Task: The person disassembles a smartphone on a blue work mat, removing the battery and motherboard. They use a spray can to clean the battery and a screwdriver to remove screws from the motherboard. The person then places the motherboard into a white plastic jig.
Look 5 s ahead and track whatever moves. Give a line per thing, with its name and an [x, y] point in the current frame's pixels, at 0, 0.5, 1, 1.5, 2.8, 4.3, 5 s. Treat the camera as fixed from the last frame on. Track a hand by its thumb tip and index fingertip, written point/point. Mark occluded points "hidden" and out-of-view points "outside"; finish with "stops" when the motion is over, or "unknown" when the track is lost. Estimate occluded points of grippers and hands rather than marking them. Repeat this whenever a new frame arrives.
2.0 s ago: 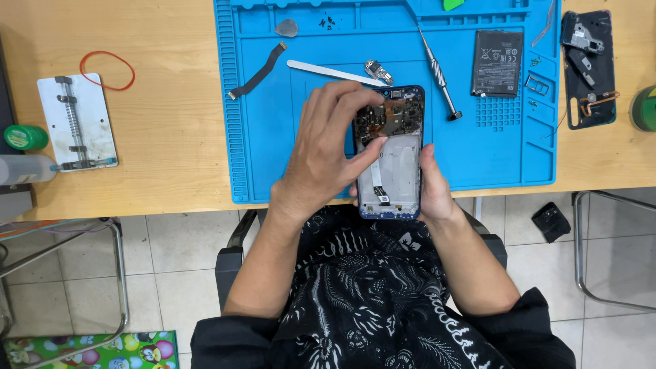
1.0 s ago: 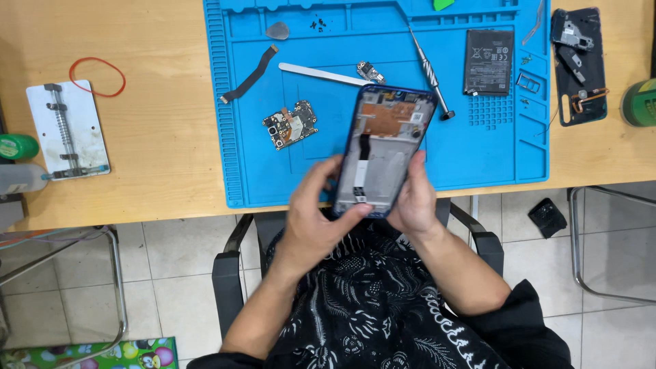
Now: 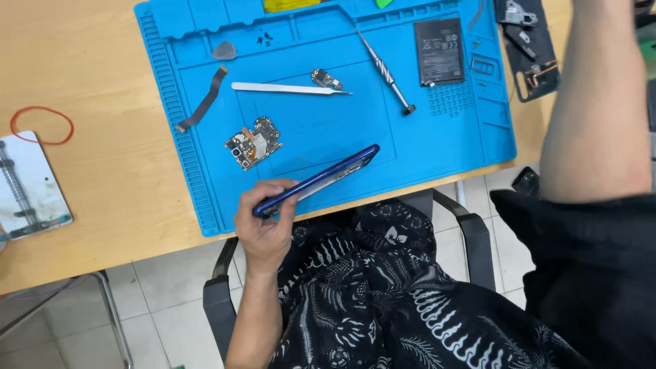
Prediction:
blue smartphone frame: [316, 181] [322, 177] [322, 177] [320, 177] [318, 176] [317, 174] [307, 162]
green rotary tool with metal rod: hidden [463, 190] [446, 189] [446, 192] [441, 186] [447, 175] [440, 176]
left hand: [294, 201]/[279, 197] [297, 196]/[282, 191] [297, 196]/[281, 193] [295, 194]/[277, 190] [293, 191]/[275, 187] [292, 189]/[273, 185] [285, 175]/[258, 164]

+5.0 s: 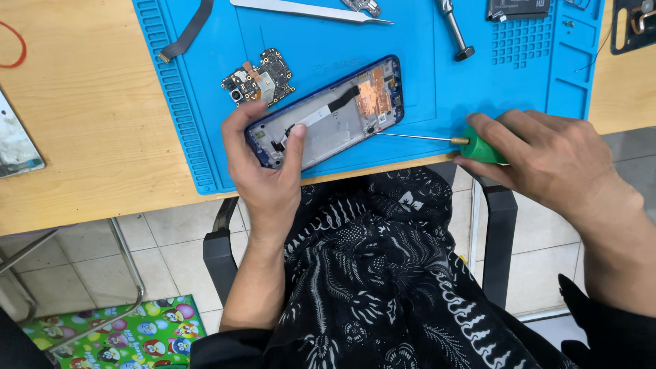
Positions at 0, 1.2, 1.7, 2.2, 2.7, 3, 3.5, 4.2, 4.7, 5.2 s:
blue smartphone frame: [325, 115] [349, 118] [349, 118] [349, 118] [351, 117] [359, 121] [351, 121] [348, 122] [346, 122] [351, 119]
green rotary tool with metal rod: [485, 147] [428, 214] [504, 164] [506, 161] [487, 171] [469, 174] [478, 133] [516, 125] [392, 128] [402, 128]
left hand: [298, 133]/[265, 115] [319, 233]/[315, 237] [98, 257]/[113, 255] [222, 225]/[220, 224] [318, 177]/[266, 123] [319, 176]/[270, 123] [320, 169]/[274, 116] [316, 170]/[289, 134] [322, 167]/[247, 116] [323, 168]/[265, 115]
right hand: [459, 171]/[478, 129] [410, 239]/[411, 194] [480, 188]/[490, 141] [482, 179]/[495, 140] [460, 196]/[475, 148] [445, 200]/[458, 150] [450, 161]/[467, 112] [479, 148]/[504, 101] [381, 151]/[389, 108] [394, 154]/[397, 109]

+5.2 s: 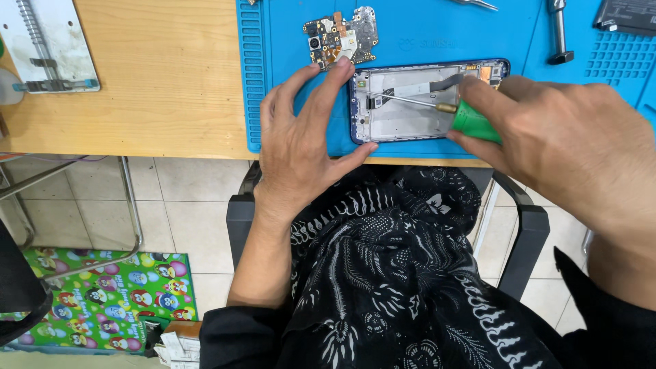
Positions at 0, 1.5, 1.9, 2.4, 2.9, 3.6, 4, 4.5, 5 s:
green rotary tool with metal rod: [477, 121] [467, 204] [473, 203] [581, 190] [584, 181] [582, 136] [591, 134] [601, 131] [615, 146]
left hand: [383, 146]/[346, 76] [349, 207]/[338, 192] [253, 196]/[245, 181] [234, 180]/[196, 147] [393, 150]/[374, 71] [393, 149]/[370, 77] [400, 152]/[371, 89] [403, 156]/[374, 97] [398, 161]/[382, 114]
right hand: [460, 147]/[476, 99] [446, 230]/[448, 180] [451, 228]/[458, 188] [542, 210]/[573, 167] [547, 199]/[578, 155] [548, 154]/[587, 111] [551, 150]/[593, 108] [558, 142]/[603, 108] [576, 147]/[625, 118]

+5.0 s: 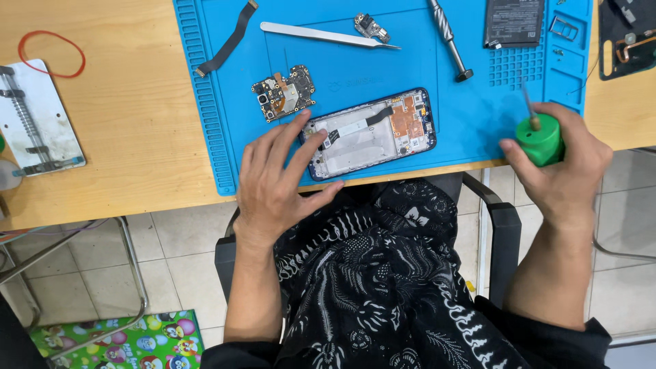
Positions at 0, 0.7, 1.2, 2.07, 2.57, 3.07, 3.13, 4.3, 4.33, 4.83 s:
green rotary tool with metal rod: [539, 139] [200, 169] outside outside stops
black ribbon flex cable: [231, 43] [231, 43] [231, 43] [231, 43] [246, 32] outside outside [495, 96] [518, 81] outside
left hand: [346, 183]/[324, 146] [242, 189]/[176, 156] outside [207, 63]/[173, 28] [230, 70]/[226, 53] [266, 42]/[262, 25] [336, 32]/[340, 8] [506, 67]/[501, 64] [530, 60]/[526, 55] [578, 43]/outside
right hand: [506, 146]/[538, 115] [367, 238]/[362, 195] [421, 200]/[414, 188] outside outside outside outside outside outside outside

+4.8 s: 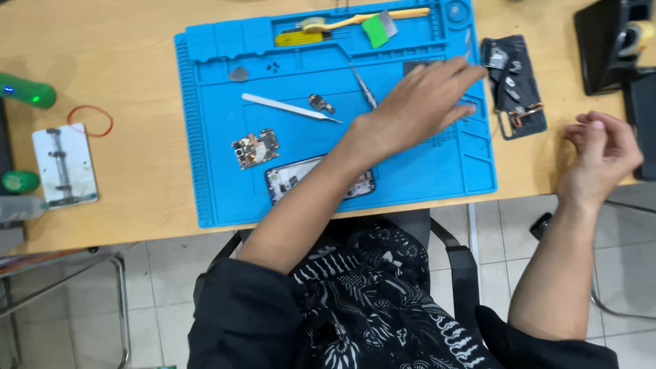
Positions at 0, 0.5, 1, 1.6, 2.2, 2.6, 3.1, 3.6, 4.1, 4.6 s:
blue smartphone frame: [297, 180] [297, 180] [297, 180] [297, 180] [297, 180] [297, 180] [297, 180] [297, 180] [297, 180] [310, 188]
phone motherboard with cameras: [256, 149] [260, 147] [471, 88] [504, 83] stops
small charging circuit board: [321, 104] [321, 104] [321, 104] [321, 104] [327, 110] [314, 206] [288, 207] [308, 180] [221, 133] [221, 133]
white jig with spring clamp: [65, 166] [65, 166] [65, 166] [65, 166] [65, 166] [65, 166] [65, 166] [66, 145] [67, 163] [192, 174]
red rubber band: [90, 121] [90, 121] [90, 121] [90, 121] [90, 121] [90, 121] [90, 121] [90, 121] [90, 121] [229, 177]
left hand: [466, 116]/[478, 82] [255, 169]/[242, 145] [472, 80]/[476, 69] [358, 76]/[367, 72] [315, 117]/[313, 118] [282, 229]/[282, 204] [95, 229]/[78, 220] [107, 157]/[57, 157] [68, 184]/[59, 177] [178, 190]/[182, 181]
right hand: [599, 126]/[593, 122] [591, 138]/[585, 131] [591, 128]/[584, 125] [602, 127]/[595, 123] [594, 129]/[587, 122] [335, 224]/[333, 200] [293, 217]/[290, 210] [303, 192]/[302, 183] [232, 152]/[207, 131] [317, 219]/[303, 175]

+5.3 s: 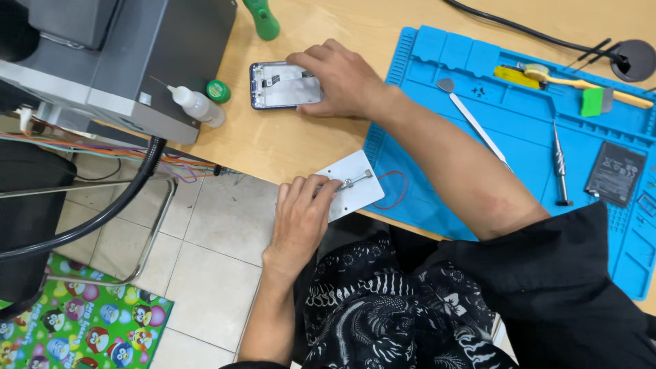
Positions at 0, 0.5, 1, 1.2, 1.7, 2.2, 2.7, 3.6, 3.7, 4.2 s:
blue smartphone frame: [292, 85] [306, 85] stops
white jig with spring clamp: [343, 187] [284, 177] [318, 209] [404, 209] [494, 209] [478, 206] [474, 204] [500, 184] [498, 178] [521, 192]
red rubber band: [388, 190] [388, 189] [333, 167] stops
left hand: [330, 200]/[339, 188] [277, 194]/[279, 183] [310, 227]/[316, 213] [383, 215]/[404, 212] [470, 215]/[487, 196] [440, 232]/[476, 175] [441, 234]/[467, 175] [496, 209]/[488, 152] [501, 192]/[497, 150] [479, 191]/[489, 161]
right hand: [304, 117]/[292, 69] [379, 173]/[379, 168] [357, 139]/[331, 128] [466, 130]/[460, 112] [535, 215]/[537, 198] [480, 236]/[498, 197] [474, 233]/[491, 196] [511, 215]/[498, 198] [533, 204]/[507, 202] [569, 205]/[519, 199]

